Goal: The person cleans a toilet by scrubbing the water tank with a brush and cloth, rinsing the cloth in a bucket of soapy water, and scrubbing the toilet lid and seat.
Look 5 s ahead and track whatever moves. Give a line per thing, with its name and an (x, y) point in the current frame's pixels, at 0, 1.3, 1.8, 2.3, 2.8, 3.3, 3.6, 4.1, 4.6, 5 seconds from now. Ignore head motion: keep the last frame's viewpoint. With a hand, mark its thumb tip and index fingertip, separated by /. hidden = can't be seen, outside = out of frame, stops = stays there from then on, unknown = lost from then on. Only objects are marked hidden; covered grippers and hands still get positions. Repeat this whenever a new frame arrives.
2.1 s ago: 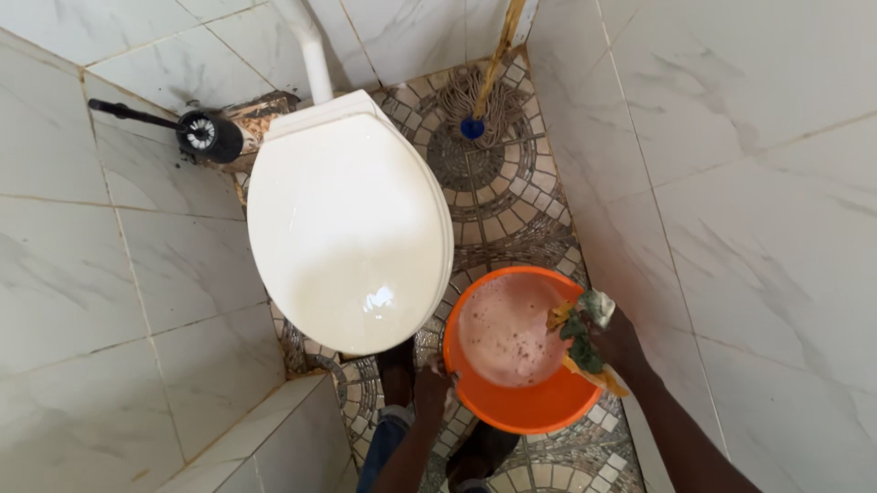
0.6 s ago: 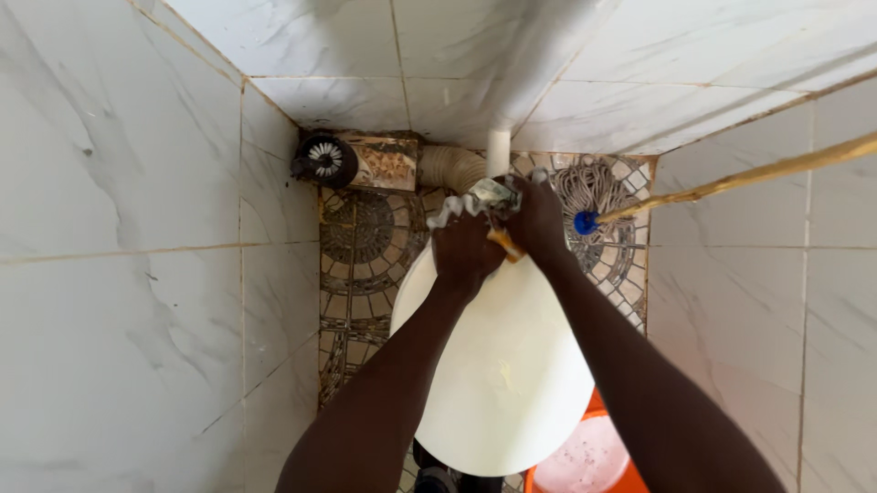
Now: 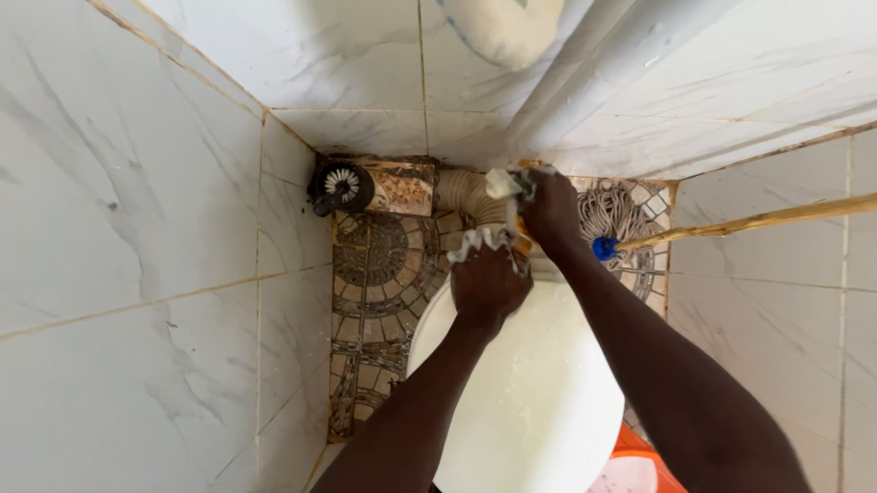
green and orange scrubbing cloth: (514, 194) (510, 159) (516, 155) (505, 176) (504, 197) (521, 201) (539, 217) (512, 234) (516, 238) (584, 235)
left hand: (520, 255)/(499, 264) (520, 245)/(499, 255) (520, 244)/(503, 248) (520, 246)/(503, 254) (524, 243)/(507, 250) (516, 240)/(499, 250) (502, 239)/(483, 238) (496, 253)/(473, 249) (491, 265)/(462, 257) (485, 265)/(457, 249)
right hand: (517, 197)/(518, 179) (527, 155)/(580, 119) (532, 140)/(565, 112) (504, 183)/(546, 157) (509, 207)/(528, 197) (534, 217)/(539, 203) (551, 245)/(549, 195) (521, 261)/(525, 216) (519, 258)/(526, 229) (577, 260)/(589, 218)

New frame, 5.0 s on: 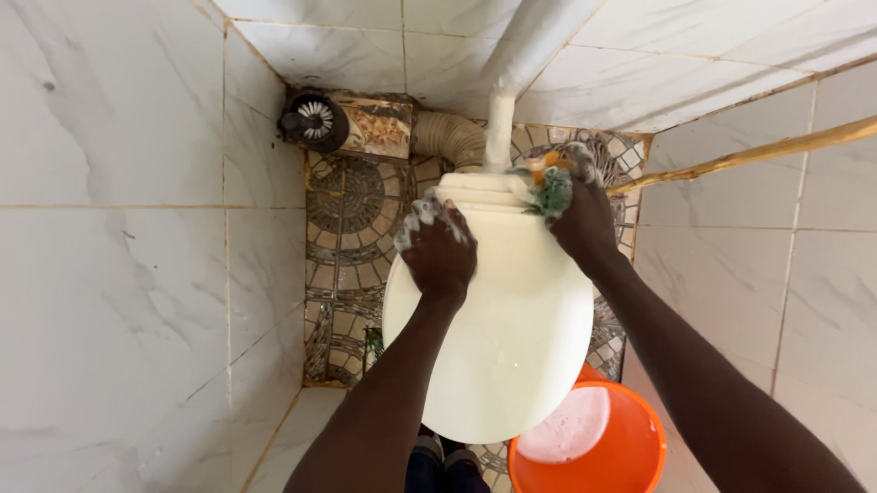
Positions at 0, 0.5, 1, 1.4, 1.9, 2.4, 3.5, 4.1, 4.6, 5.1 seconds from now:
green and orange scrubbing cloth: (551, 183) (449, 166) (547, 178) (533, 177) (532, 176) (436, 173) (569, 195) (579, 221) (542, 184) (532, 189)
left hand: (454, 209)/(427, 193) (454, 211)/(427, 203) (452, 205)/(427, 187) (455, 175)/(429, 187) (412, 193)/(414, 211) (442, 214)/(422, 216) (438, 215)/(426, 221) (440, 220)/(417, 212) (437, 222)/(409, 210) (435, 223)/(406, 211)
right hand: (543, 208)/(557, 167) (453, 193)/(457, 159) (532, 193)/(580, 168) (520, 195)/(565, 167) (524, 194)/(568, 165) (434, 204)/(449, 156) (547, 203)/(557, 189) (577, 238)/(576, 199) (542, 202)/(554, 173) (530, 206)/(535, 179)

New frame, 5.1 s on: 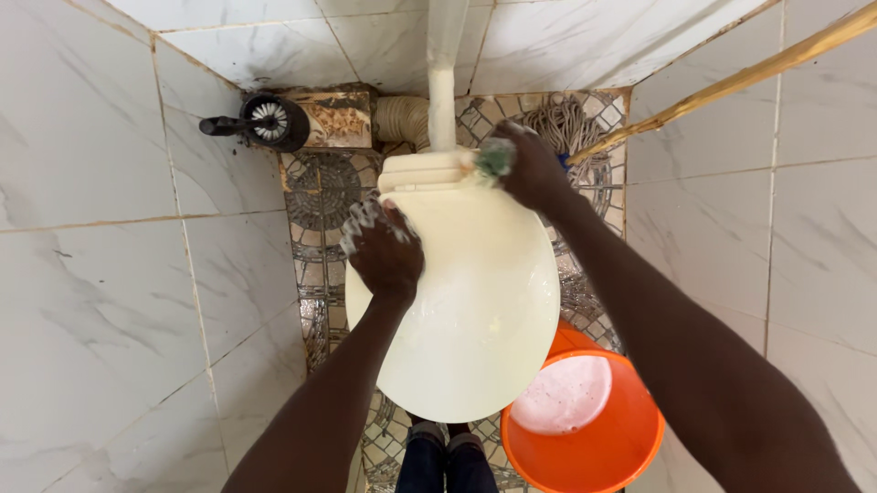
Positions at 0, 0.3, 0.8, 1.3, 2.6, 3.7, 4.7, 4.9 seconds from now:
green and orange scrubbing cloth: (491, 160) (500, 163) (506, 152) (522, 151) (384, 163) (401, 173) (444, 171) (403, 174)
left hand: (397, 209)/(369, 202) (394, 208)/(369, 202) (404, 210)/(375, 204) (405, 209)/(377, 197) (418, 210)/(379, 202) (394, 184)/(376, 190) (490, 183)/(478, 173) (454, 178)/(440, 173)
right hand: (491, 178)/(492, 150) (496, 185)/(497, 152) (505, 170)/(504, 145) (509, 161)/(511, 144) (389, 188)/(389, 141) (504, 220)/(520, 188) stops

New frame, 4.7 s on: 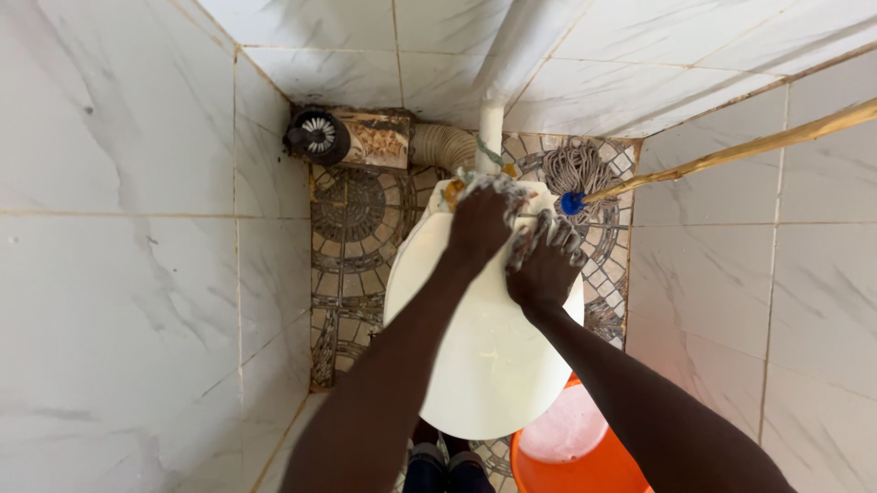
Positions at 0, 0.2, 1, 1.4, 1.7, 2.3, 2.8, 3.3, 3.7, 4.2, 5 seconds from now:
green and orange scrubbing cloth: (478, 189) (440, 189) (431, 187) (392, 241) (394, 246) (487, 199) (449, 181) (462, 179) (477, 188) (458, 183) (507, 204)
left hand: (521, 204)/(509, 193) (488, 196)/(474, 191) (452, 192)/(439, 183) (407, 244)/(388, 241) (404, 251)/(394, 251) (478, 205)/(479, 172) (457, 194)/(454, 175) (475, 194)/(476, 177) (494, 195)/(498, 181) (449, 186)/(455, 177) (491, 209)/(491, 187)
right hand: (521, 240)/(548, 212) (523, 240)/(550, 212) (516, 238)/(542, 212) (518, 238)/(547, 212) (519, 238)/(546, 212) (518, 236)/(546, 211) (516, 242)/(546, 211) (520, 239)/(548, 212) (515, 243)/(544, 214) (520, 238)/(553, 215) (538, 267)/(581, 248)

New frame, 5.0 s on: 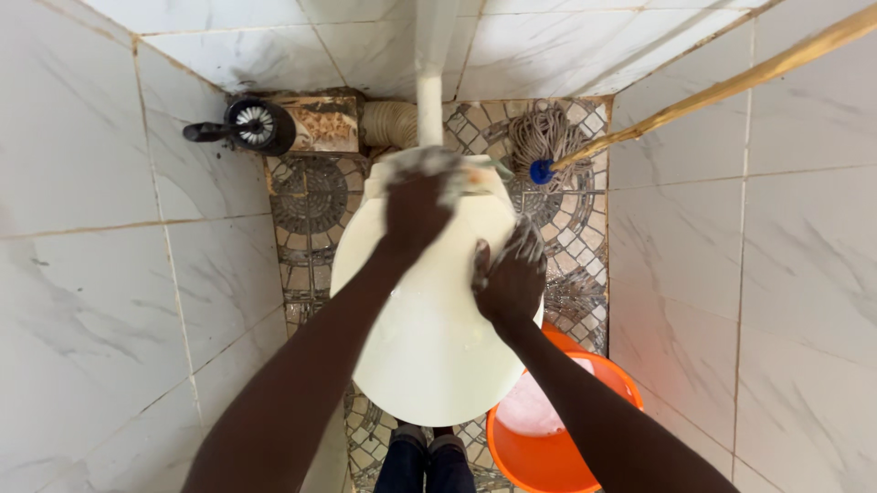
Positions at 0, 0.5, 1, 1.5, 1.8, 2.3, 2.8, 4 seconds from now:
green and orange scrubbing cloth: (452, 175) (459, 162) (532, 237) (533, 254) (488, 312) (460, 329) (425, 216) (393, 314)
left hand: (436, 181)/(433, 158) (479, 191)/(482, 149) (526, 310)/(542, 297) (426, 356)/(396, 321) (421, 366)/(344, 345) (402, 379)/(375, 362) (376, 351)/(332, 337) (371, 333)/(330, 309)
right hand: (484, 241)/(529, 216) (537, 242)/(529, 236) (533, 258)/(551, 219) (511, 268)/(536, 236) (474, 336)/(470, 317) (457, 359)/(462, 320) (414, 261)/(432, 207) (395, 334)/(379, 293)

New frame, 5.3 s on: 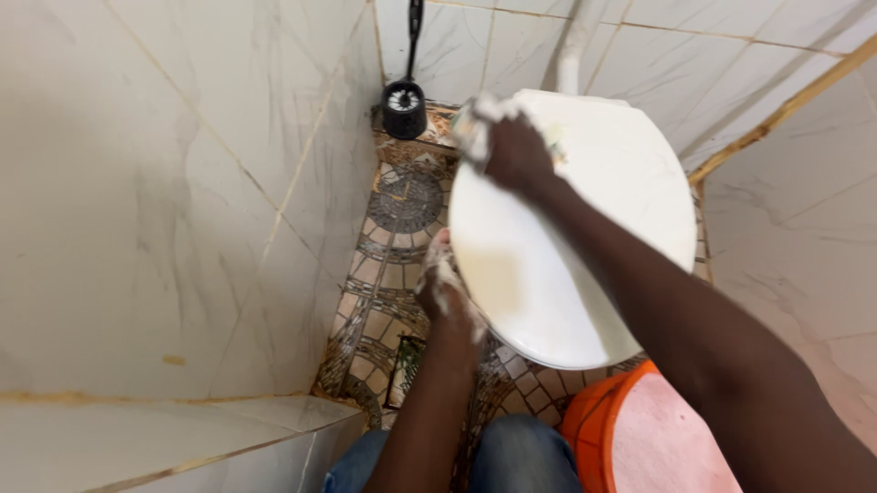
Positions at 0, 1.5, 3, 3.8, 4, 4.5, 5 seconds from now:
green and orange scrubbing cloth: (491, 131) (698, 229) (458, 200) (556, 83) (622, 96) (576, 155) (632, 167)
left hand: (464, 250)/(443, 228) (479, 246)/(450, 218) (450, 222)/(439, 219) (487, 231)/(435, 199) (480, 227)/(437, 195) (466, 207)/(428, 193) (464, 230)/(422, 201)
right hand: (460, 149)/(475, 112) (670, 239)/(678, 243) (445, 237)/(447, 195) (537, 104)/(571, 84) (596, 113)/(634, 111) (574, 193)/(602, 133) (606, 193)/(656, 169)

